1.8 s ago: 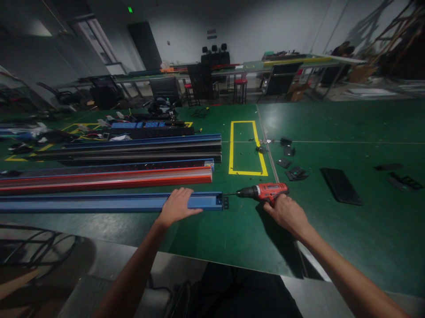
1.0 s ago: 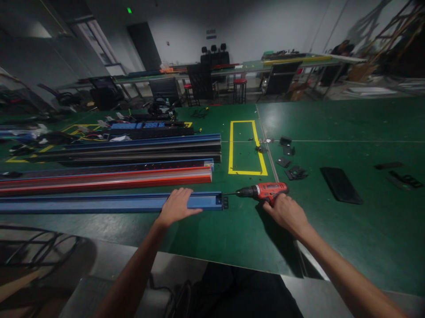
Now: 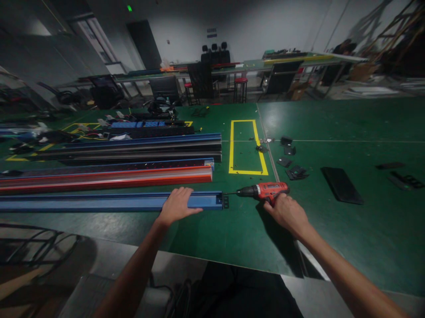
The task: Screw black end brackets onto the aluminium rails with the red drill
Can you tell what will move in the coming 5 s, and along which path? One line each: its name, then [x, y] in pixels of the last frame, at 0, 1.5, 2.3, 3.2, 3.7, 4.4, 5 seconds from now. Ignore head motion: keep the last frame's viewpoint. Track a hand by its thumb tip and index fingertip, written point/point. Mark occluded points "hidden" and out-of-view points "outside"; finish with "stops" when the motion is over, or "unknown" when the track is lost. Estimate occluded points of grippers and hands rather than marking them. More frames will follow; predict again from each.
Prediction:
right hand: [265, 202]/[277, 202] [265, 202]/[276, 203] [265, 202]/[275, 204] [266, 202]/[276, 203] [265, 204]/[274, 203] [278, 203]/[277, 197] [269, 199]/[274, 199]

